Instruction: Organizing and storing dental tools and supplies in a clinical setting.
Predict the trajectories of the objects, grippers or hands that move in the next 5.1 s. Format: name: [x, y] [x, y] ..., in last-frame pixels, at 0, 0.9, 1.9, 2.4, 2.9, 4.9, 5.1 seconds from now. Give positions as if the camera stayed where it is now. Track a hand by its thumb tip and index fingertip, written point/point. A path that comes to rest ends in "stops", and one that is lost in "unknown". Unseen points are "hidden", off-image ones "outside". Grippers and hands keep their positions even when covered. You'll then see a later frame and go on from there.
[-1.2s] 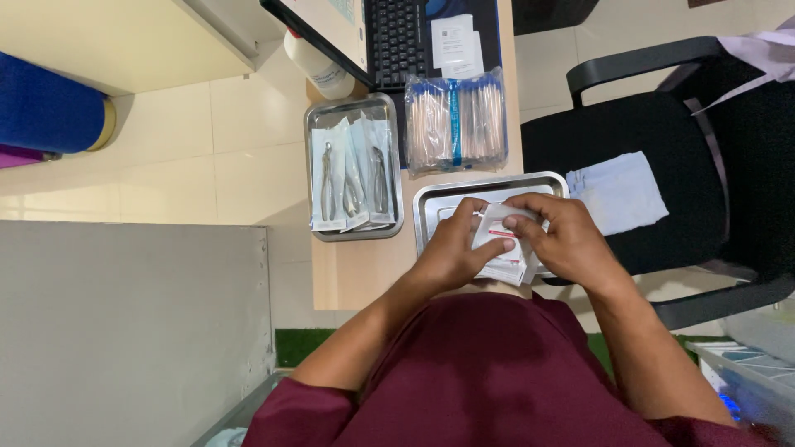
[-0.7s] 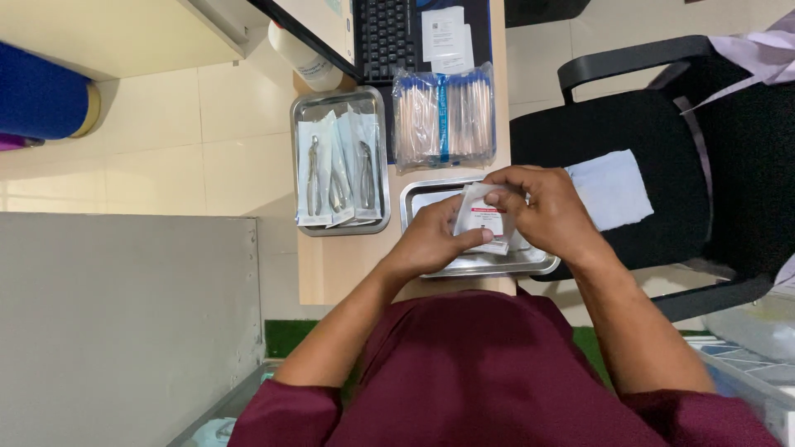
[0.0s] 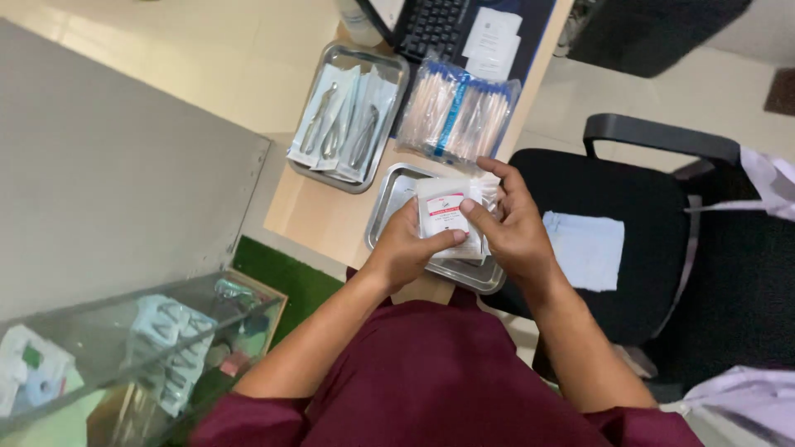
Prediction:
stack of white sachets with red labels: [452, 217] outside hidden outside outside outside outside
glass cabinet door with blue signs: hidden outside outside outside outside [65, 311] [101, 309]
left hand: [460, 233]/[455, 200] [109, 437]/[115, 395] outside outside outside outside outside
right hand: [465, 203]/[477, 162] [132, 410]/[106, 392] outside outside unknown

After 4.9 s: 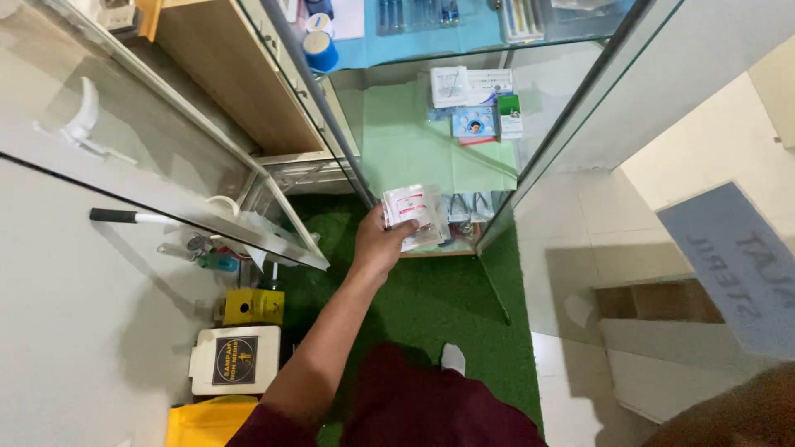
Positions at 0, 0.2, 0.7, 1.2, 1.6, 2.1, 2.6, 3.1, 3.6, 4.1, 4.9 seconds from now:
stack of white sachets with red labels: [414, 215] [434, 191] [497, 177] [518, 160] [525, 164] [575, 139] [575, 139] [556, 177] [539, 200] [541, 215] [528, 233]
left hand: [416, 224]/[409, 207] [431, 217]/[424, 203] [486, 202]/[471, 192] [491, 208]/[461, 186] [496, 216]/[495, 200] [490, 214]/[490, 200] [522, 236]/[517, 222] [520, 241]/[511, 231] [501, 235]/[488, 225] [508, 244]/[507, 227] [491, 237]/[488, 225]
right hand: [715, 293]/[754, 281] [613, 250]/[630, 238] [492, 249]/[491, 231] [495, 248]/[500, 222] [496, 254]/[501, 225] [506, 251]/[520, 230] [530, 254]/[543, 238] [518, 270]/[529, 240] [514, 273]/[523, 244] [513, 270]/[518, 243] [507, 270]/[519, 253]

